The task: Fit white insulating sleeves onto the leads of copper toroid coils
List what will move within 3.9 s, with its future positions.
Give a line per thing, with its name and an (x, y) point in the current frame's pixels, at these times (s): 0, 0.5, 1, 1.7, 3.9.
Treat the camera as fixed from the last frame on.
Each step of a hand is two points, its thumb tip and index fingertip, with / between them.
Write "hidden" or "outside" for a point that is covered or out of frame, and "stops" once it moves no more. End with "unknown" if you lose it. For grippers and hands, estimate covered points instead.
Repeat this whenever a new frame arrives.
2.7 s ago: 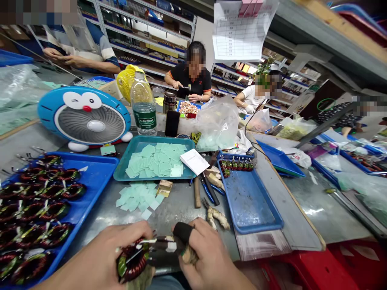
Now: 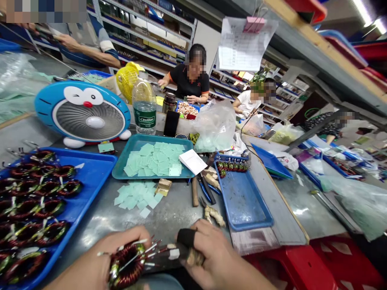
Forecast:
copper toroid coil: hidden (142, 237) (144, 251) (151, 235) (142, 245)
pliers with taped handles: (177, 253) (164, 254) (172, 261) (180, 236) (200, 253)
right hand: (186, 265)/(174, 251) (173, 265)/(164, 234) outside/(163, 258) (183, 248)/(178, 222) (191, 253)/(191, 232)

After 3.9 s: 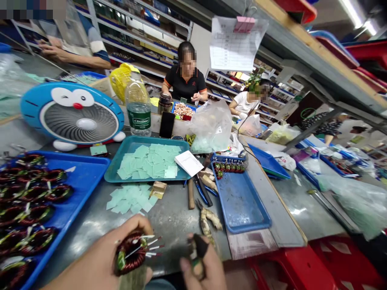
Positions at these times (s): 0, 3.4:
copper toroid coil: (131, 252) (135, 275)
pliers with taped handles: (193, 256) (196, 264)
left hand: (153, 270)/(143, 252) outside/(140, 283)
right hand: (185, 257)/(184, 235) (194, 269)/(184, 245)

